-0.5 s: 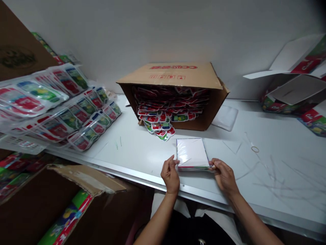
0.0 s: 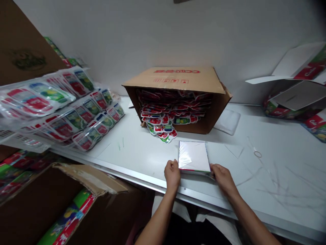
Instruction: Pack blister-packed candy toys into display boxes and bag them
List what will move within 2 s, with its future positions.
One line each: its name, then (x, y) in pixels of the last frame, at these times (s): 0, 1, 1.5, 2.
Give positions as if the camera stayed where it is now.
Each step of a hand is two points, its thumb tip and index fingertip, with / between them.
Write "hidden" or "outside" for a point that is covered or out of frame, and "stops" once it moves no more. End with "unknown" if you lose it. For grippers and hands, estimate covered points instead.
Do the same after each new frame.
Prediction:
red and green display box in clear plastic bag: (194, 157) (194, 162) (125, 185) outside
left hand: (176, 159)/(175, 169) (183, 164)/(188, 170) unknown

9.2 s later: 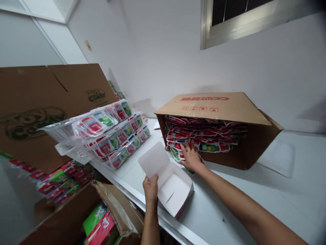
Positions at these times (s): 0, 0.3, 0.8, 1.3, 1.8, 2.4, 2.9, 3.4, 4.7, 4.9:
bunch of red and green candy blister packs: (186, 151) (194, 159) (232, 183) (245, 199) (236, 206) (234, 208) (236, 211) (233, 230) (231, 229) (234, 234)
left hand: (157, 174)/(156, 171) (153, 173)/(149, 168) (220, 213)/(216, 189) (238, 225)/(239, 209) (227, 208)/(224, 198) (233, 222)/(224, 204) (229, 220)/(223, 205) (234, 238)/(232, 233) (226, 232)/(221, 228) (226, 231)/(216, 211)
right hand: (181, 161)/(181, 144) (206, 156)/(196, 150) (250, 206)/(238, 195) (262, 227)/(237, 206) (247, 212)/(245, 210) (263, 216)/(253, 214) (258, 217)/(253, 218) (258, 220)/(249, 209) (252, 203)/(237, 194) (253, 238)/(236, 233)

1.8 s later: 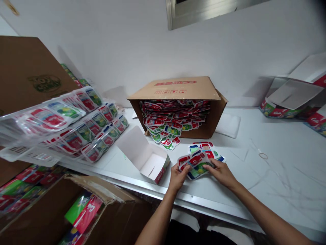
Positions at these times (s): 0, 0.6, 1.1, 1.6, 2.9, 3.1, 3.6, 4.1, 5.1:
bunch of red and green candy blister packs: (198, 163) (196, 164) (196, 165) (195, 178) (193, 178) (195, 180) (196, 182) (198, 183) (196, 179)
left hand: (190, 166)/(190, 161) (194, 173)/(191, 165) (192, 172)/(189, 165) (194, 182)/(194, 180) (190, 181)/(187, 180) (190, 181)/(184, 171) (193, 184)/(192, 180) (193, 185)/(193, 180) (192, 184)/(192, 177)
right hand: (204, 165)/(204, 165) (211, 163)/(206, 164) (208, 164)/(206, 166) (209, 167)/(205, 163) (208, 159)/(200, 156) (206, 178)/(197, 180) (216, 162)/(211, 161) (211, 166)/(210, 169) (198, 160)/(196, 158)

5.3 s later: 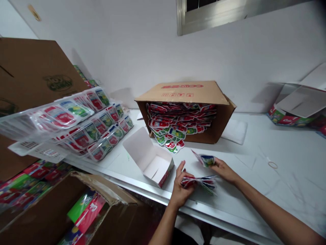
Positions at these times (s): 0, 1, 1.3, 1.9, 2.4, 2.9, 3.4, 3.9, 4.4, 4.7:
bunch of red and green candy blister packs: (199, 182) (199, 181) (199, 181) (201, 182) (203, 184) (204, 188) (205, 186) (209, 190) stops
left hand: (196, 187)/(195, 180) (195, 188)/(195, 180) (194, 188)/(195, 179) (198, 190)/(196, 181) (200, 190)/(191, 168) (201, 194)/(198, 183) (201, 193)/(197, 182) (205, 200)/(197, 170) (205, 199)/(202, 187) (205, 199)/(199, 188)
right hand: (208, 166)/(203, 165) (196, 123)/(196, 119) (201, 141)/(197, 136) (212, 155)/(208, 153) (218, 170)/(204, 183) (208, 168)/(198, 154) (213, 176)/(211, 176) (216, 180)/(209, 188) (207, 154)/(201, 143) (210, 150)/(204, 145)

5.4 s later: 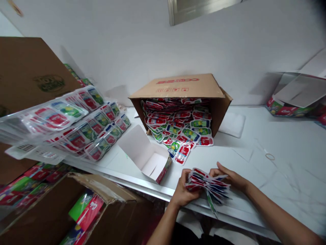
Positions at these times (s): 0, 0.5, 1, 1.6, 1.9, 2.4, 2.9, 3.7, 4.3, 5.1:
bunch of red and green candy blister packs: (207, 185) (205, 183) (203, 180) (203, 180) (201, 178) (202, 180) (200, 177) stops
left hand: (203, 193)/(196, 170) (200, 193)/(198, 180) (198, 191)/(196, 177) (198, 191)/(194, 177) (196, 189)/(192, 175) (196, 188)/(193, 174) (196, 187)/(192, 173) (197, 187)/(194, 168) (196, 187)/(194, 168) (194, 189)/(195, 172)
right hand: (216, 164)/(211, 183) (183, 157)/(177, 157) (213, 165)/(205, 177) (199, 148)/(192, 144) (194, 146)/(189, 146) (197, 160)/(198, 166) (203, 143)/(201, 137) (205, 157)/(201, 171) (207, 148)/(201, 146) (200, 139)/(197, 137)

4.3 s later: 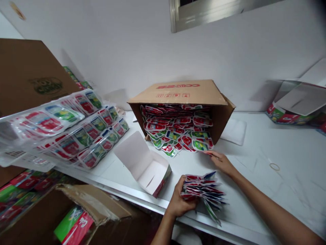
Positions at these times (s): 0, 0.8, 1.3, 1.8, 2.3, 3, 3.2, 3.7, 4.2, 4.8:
bunch of red and green candy blister packs: (203, 191) (204, 189) (204, 186) (205, 188) (205, 188) (205, 188) (205, 187) (204, 184) (206, 187) (204, 183)
left hand: (199, 203)/(197, 180) (198, 205)/(198, 186) (198, 205)/(198, 184) (197, 204)/(199, 185) (197, 204)/(199, 182) (197, 203)/(198, 178) (198, 203)/(198, 179) (198, 203)/(199, 180) (199, 200)/(196, 178) (205, 189)/(193, 173)
right hand: (210, 157)/(204, 154) (202, 147)/(199, 144) (208, 171)/(201, 167) (203, 157)/(200, 161) (201, 148)/(200, 150) (202, 153)/(195, 148) (200, 152)/(195, 152) (202, 165)/(205, 167) (224, 163)/(203, 170) (208, 224)/(216, 176)

